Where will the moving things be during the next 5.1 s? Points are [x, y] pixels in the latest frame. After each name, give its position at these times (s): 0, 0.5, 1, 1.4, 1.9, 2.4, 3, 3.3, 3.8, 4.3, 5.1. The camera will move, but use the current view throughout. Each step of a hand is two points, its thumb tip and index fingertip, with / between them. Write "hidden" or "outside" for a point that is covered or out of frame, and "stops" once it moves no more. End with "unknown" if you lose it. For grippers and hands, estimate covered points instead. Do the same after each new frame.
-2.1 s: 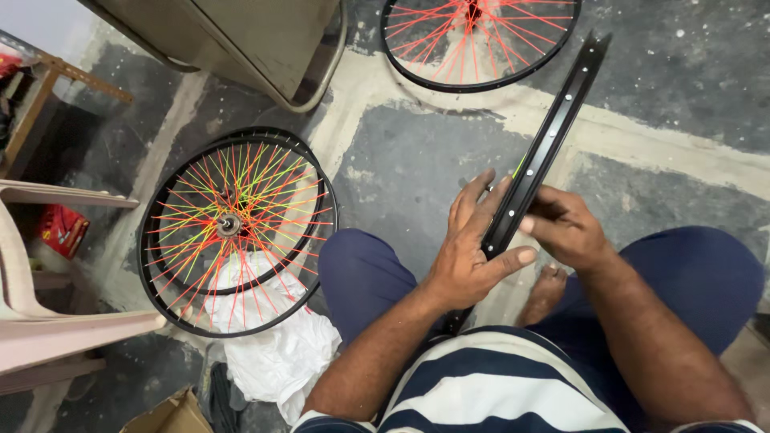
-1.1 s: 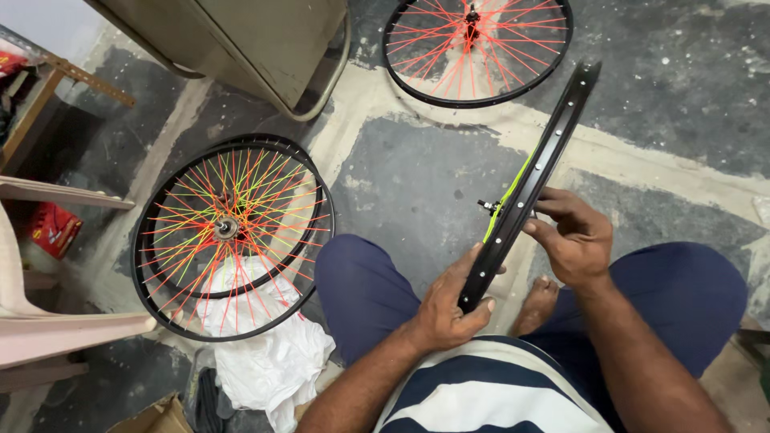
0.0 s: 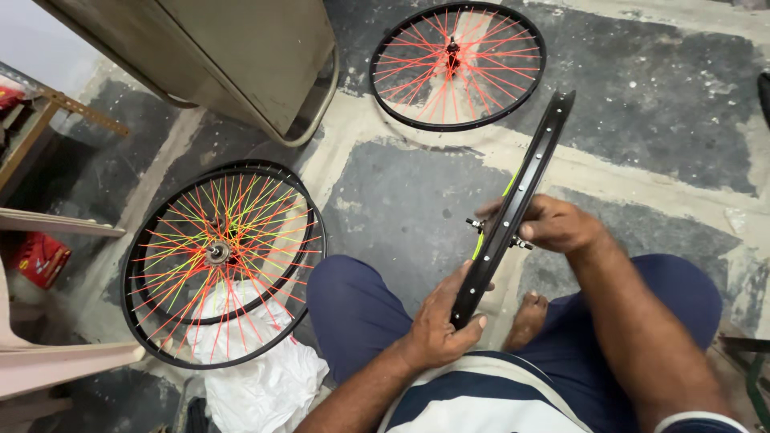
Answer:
black bicycle wheel with neon yellow spokes: [509, 219] [508, 214] [506, 216] [506, 214] [503, 201] [500, 199] [492, 202] [486, 199] [493, 199] [508, 200] [505, 210]
small silver spoke wrench: hidden hidden hidden hidden [536, 210] [505, 218] hidden hidden hidden hidden hidden
left hand: [479, 320]/[468, 260] [481, 314]/[470, 254] [478, 317]/[467, 257] [477, 317]/[463, 258] [489, 267]/[477, 223] [484, 268]/[461, 220] [487, 271]/[461, 220] [484, 267]/[455, 218] [489, 271]/[462, 219] [500, 277]/[475, 223] [498, 280]/[473, 225]
right hand: [522, 239]/[487, 218] [495, 235]/[479, 215] [509, 234]/[489, 212] [513, 205]/[502, 200] [547, 224]/[549, 209] [507, 221]/[504, 205] [503, 207]/[485, 198] [477, 223]/[497, 214] [490, 227]/[482, 200] [478, 199]/[486, 189] [523, 231]/[500, 201]

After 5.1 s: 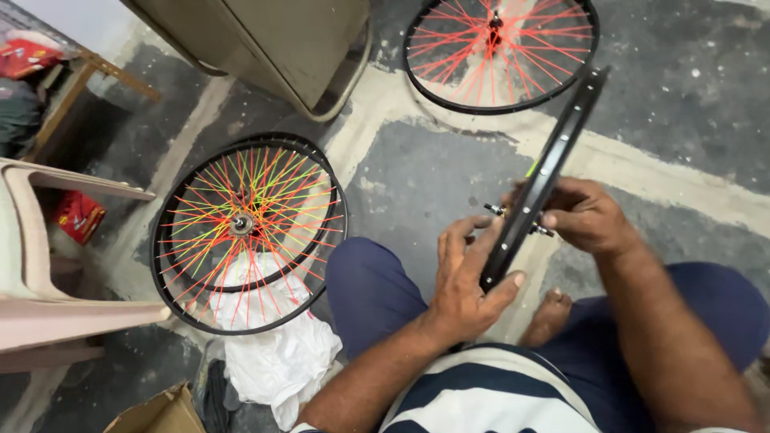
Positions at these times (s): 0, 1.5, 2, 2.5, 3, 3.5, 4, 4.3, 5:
black bicycle wheel with neon yellow spokes: [531, 202] [525, 196] [527, 196] [518, 192] [526, 198] [537, 201] [527, 200] [520, 200] [536, 198]
left hand: [517, 275]/[495, 216] [513, 274]/[490, 217] [515, 277]/[493, 217] [500, 271]/[489, 202] [521, 277]/[482, 200] [528, 283]/[486, 204] [526, 278]/[484, 200] [517, 274]/[477, 199] [526, 281]/[487, 201]
right hand: [547, 225]/[525, 191] [493, 208]/[521, 204] [539, 219]/[533, 203] [543, 223]/[546, 205] [511, 233]/[509, 206] [545, 237]/[509, 209] [497, 227]/[498, 197] [518, 245]/[495, 210] [544, 237]/[521, 204]

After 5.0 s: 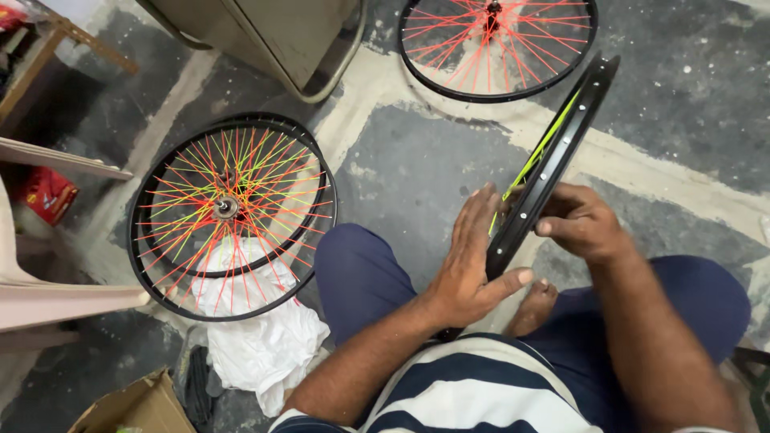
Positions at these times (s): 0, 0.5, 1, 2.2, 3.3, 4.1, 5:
black bicycle wheel with neon yellow spokes: [538, 190] [531, 186] [534, 180] [521, 183] stops
left hand: [526, 274]/[489, 192] [522, 270]/[485, 193] [523, 268]/[486, 190] [516, 262]/[477, 186] [519, 264]/[479, 187] [510, 253]/[484, 173] [522, 260]/[493, 184]
right hand: [543, 230]/[521, 196] [506, 230]/[490, 210] [533, 219]/[504, 197] [514, 213]/[514, 195] [506, 206]/[526, 200] [519, 206]/[515, 188] [511, 215]/[517, 197]

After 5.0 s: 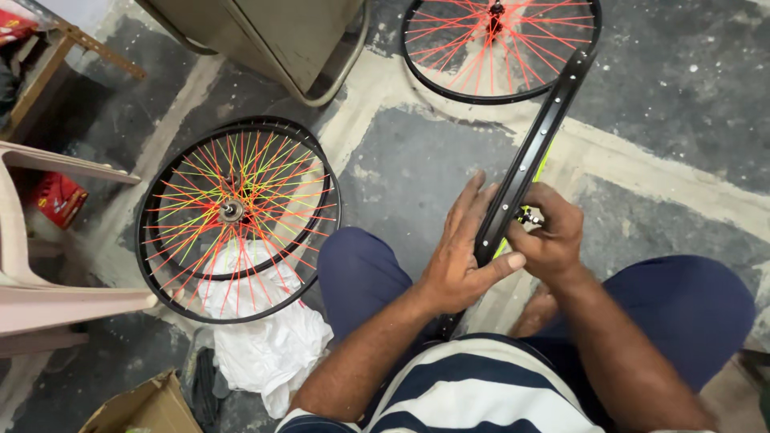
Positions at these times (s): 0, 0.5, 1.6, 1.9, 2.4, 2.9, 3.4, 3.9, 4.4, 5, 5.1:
right hand: [508, 217]/[513, 199] [513, 220]/[511, 194] [501, 232]/[484, 210] [493, 205]/[498, 185] [499, 212]/[509, 186] [511, 212]/[514, 196] [500, 209]/[527, 203] [516, 218]/[501, 185] [515, 215]/[511, 198] [504, 218]/[527, 204] [516, 213]/[515, 195]

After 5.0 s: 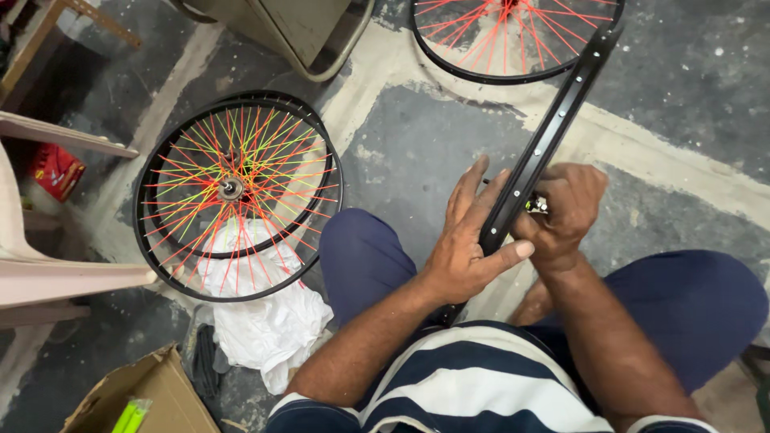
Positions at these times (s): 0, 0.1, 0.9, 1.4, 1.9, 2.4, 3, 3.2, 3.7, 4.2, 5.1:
black bicycle wheel with neon yellow spokes: [529, 168] [526, 171] [526, 169] [523, 167] [522, 168] [527, 170] [541, 170] [536, 174] [544, 180] stops
left hand: [527, 250]/[503, 173] [524, 250]/[499, 172] [495, 284]/[476, 215] [518, 245]/[491, 165] [524, 263]/[476, 170] [523, 267]/[476, 174] [508, 180]/[543, 180] [520, 166]/[553, 185] [490, 189]/[529, 201] [517, 192]/[542, 201] [509, 184]/[546, 203]
right hand: [512, 205]/[537, 191] [525, 200]/[524, 181] [532, 185]/[526, 172] [524, 204]/[523, 184] [485, 187]/[519, 179] [530, 198]/[511, 173] [533, 197]/[540, 177] [529, 216]/[532, 168] [500, 196]/[523, 192] [527, 230]/[515, 179] [529, 227]/[518, 182]

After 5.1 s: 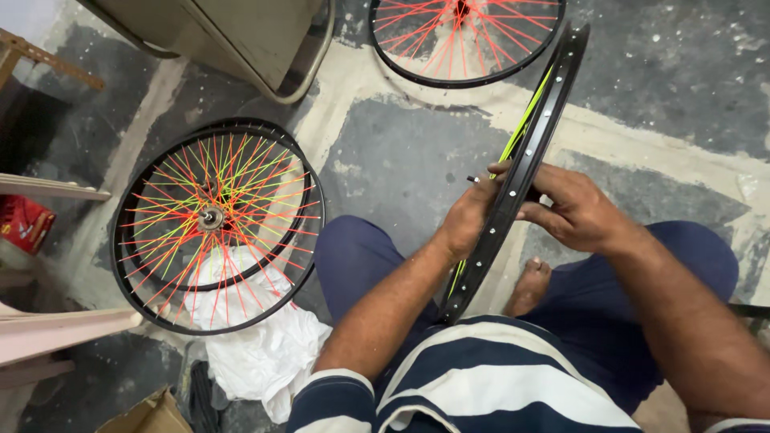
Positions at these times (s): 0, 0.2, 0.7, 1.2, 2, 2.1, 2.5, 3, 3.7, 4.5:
black bicycle wheel with neon yellow spokes: [520, 172] [518, 173] [522, 167] [519, 171] [508, 174] [506, 170] [511, 168] [506, 169] stops
small silver spoke wrench: hidden hidden hidden [531, 203] [506, 221] [504, 223] [516, 191] hidden hidden [518, 193]
left hand: [489, 177]/[525, 192] [469, 173]/[517, 184] [500, 187]/[526, 190] [492, 168]/[500, 162] [503, 235]/[491, 155] [495, 238]/[482, 156] [494, 246]/[482, 169] [492, 245]/[476, 170] stops
right hand: [513, 215]/[499, 173] [484, 193]/[520, 196] [524, 208]/[506, 168] [503, 196]/[514, 174] [498, 231]/[491, 222] [506, 234]/[508, 219] [514, 199]/[512, 181] [505, 213]/[488, 173] [513, 190]/[501, 173] [501, 195]/[498, 178]

